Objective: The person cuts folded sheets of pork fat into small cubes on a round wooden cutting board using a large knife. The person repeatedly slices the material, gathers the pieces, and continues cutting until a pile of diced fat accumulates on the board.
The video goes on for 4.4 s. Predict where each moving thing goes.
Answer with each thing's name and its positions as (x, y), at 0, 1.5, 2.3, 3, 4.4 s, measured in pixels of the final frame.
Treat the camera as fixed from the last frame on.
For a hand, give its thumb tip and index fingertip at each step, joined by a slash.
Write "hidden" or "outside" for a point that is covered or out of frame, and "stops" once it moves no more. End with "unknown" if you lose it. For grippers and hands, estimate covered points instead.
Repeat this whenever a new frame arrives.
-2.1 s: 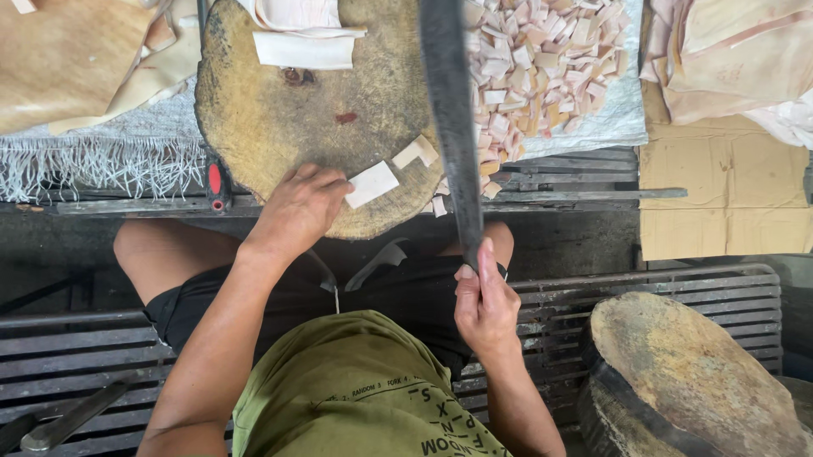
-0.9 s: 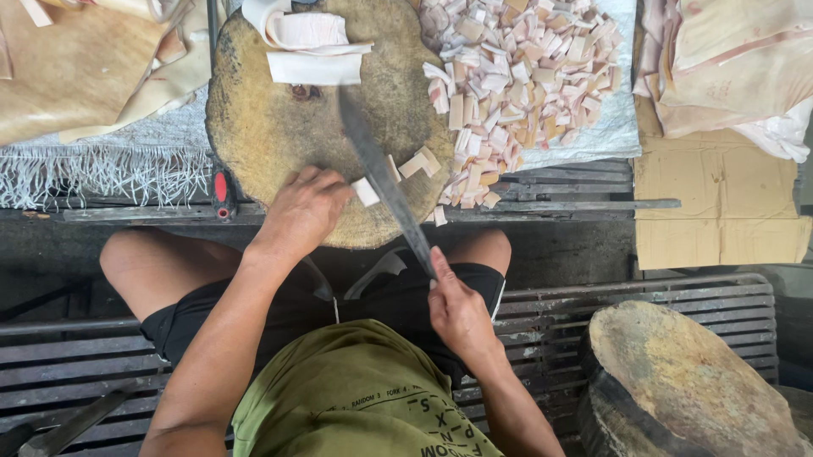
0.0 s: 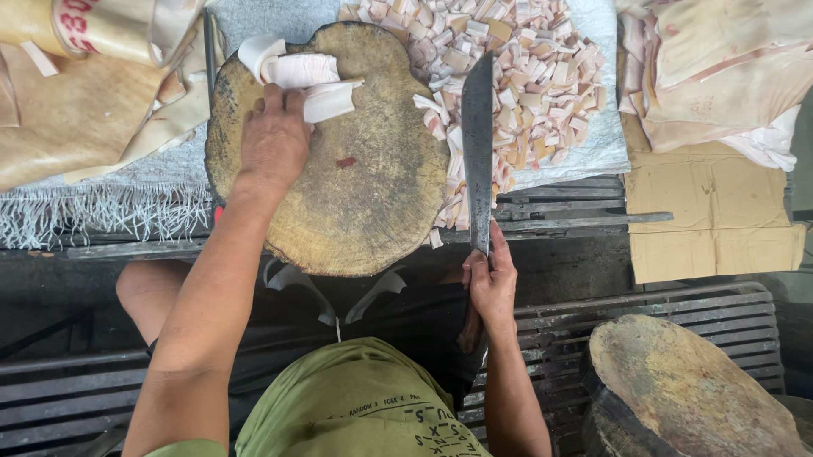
large machete knife: (479, 197) (452, 194) (401, 227) (444, 201) (466, 164)
flat pork fat strip: (318, 105) (379, 231) (372, 237) (370, 234) hidden
tapered pork fat strip: hidden (317, 103) (317, 103) (317, 103) (348, 144)
left hand: (304, 132)/(292, 98) (356, 232)/(356, 222) (356, 228)/(352, 222) (355, 231)/(351, 229) (342, 160)/(343, 155)
right hand: (479, 257)/(493, 222) (468, 305)/(484, 270) (439, 309)/(443, 273) (444, 324)/(458, 287) (470, 231)/(479, 195)

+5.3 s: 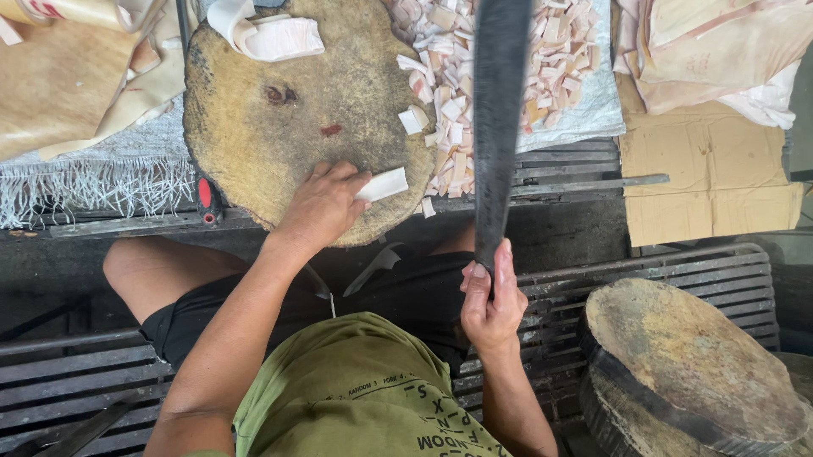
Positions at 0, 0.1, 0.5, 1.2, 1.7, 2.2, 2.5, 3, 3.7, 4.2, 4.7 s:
large machete knife: (494, 159) (462, 148) (469, 159) (386, 192) (376, 181) (371, 192) (364, 202) (431, 133) (471, 95) (419, 158) (479, 128)
tapered pork fat strip: (376, 188) (374, 188) (357, 198) (349, 201) (343, 198) (348, 195) hidden hidden hidden hidden hidden
wide pork fat strip: (285, 39) (285, 39) (285, 39) (285, 39) (285, 39) (285, 39) (285, 39) (285, 39) outside (341, 83) (347, 170)
left hand: (366, 205)/(365, 175) (364, 208)/(365, 169) (334, 226)/(334, 191) (335, 218)/(333, 192) (337, 216)/(332, 193) (333, 231)/(330, 201) (340, 230)/(331, 219) (347, 200)/(334, 178) (312, 50)/(305, 0) (333, 124)/(333, 83) (332, 199)/(324, 154)
right hand: (474, 270)/(495, 240) (457, 273)/(475, 240) (459, 279)/(476, 244) (430, 285)/(434, 247) (421, 283)/(426, 244) (417, 288)/(421, 250) (427, 298)/(427, 260) (454, 231)/(461, 198) (466, 169)/(480, 135) (426, 214)/(435, 180) (467, 250)/(494, 217)

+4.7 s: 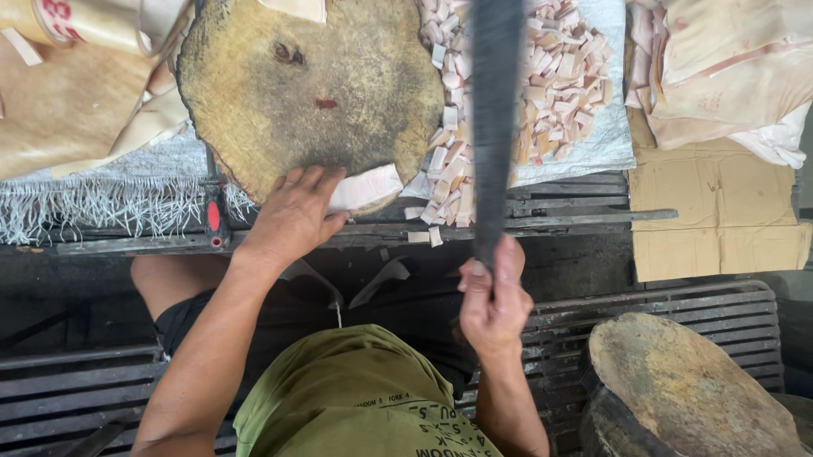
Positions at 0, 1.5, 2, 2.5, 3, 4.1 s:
large machete knife: (493, 152) (421, 150) (496, 159) (471, 161) (444, 156) (443, 158)
wide pork fat strip: (362, 189) (347, 191) (343, 193) (343, 197) (340, 194) (341, 191)
left hand: (344, 216)/(339, 172) (328, 231)/(321, 198) (330, 225)/(322, 196) (309, 226)/(317, 207) (315, 217)/(326, 201) (320, 216)/(330, 198)
right hand: (478, 272)/(506, 240) (434, 269)/(447, 235) (460, 270)/(487, 242) (456, 273)/(477, 243) stops

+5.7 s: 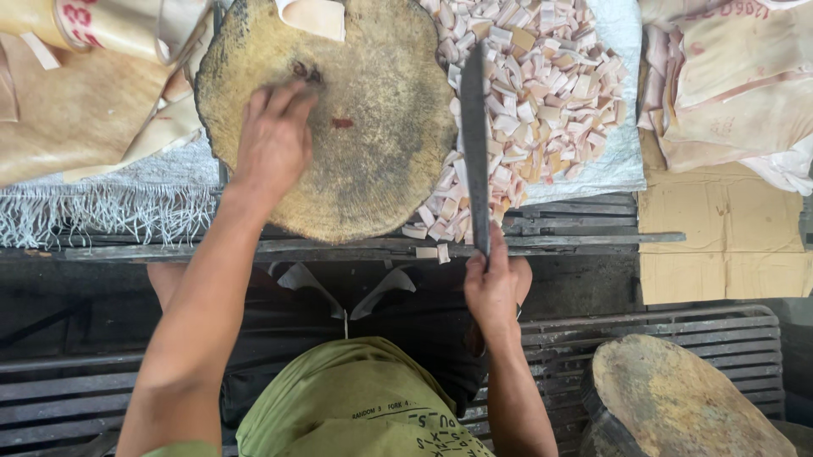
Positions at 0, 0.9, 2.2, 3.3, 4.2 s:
large machete knife: (478, 184) (503, 185) (449, 209) (448, 176) (401, 191)
curled pork fat strip: (310, 16) (323, 3) (381, 131) (394, 214) (359, 228)
left hand: (294, 122)/(310, 93) (310, 19)/outside (375, 162)/(364, 136) (368, 223)/(369, 205) (336, 245)/(330, 216)
right hand: (477, 257)/(493, 224) (487, 257)/(510, 224) (451, 278)/(465, 241) (469, 296)/(484, 262) (442, 300)/(448, 262)

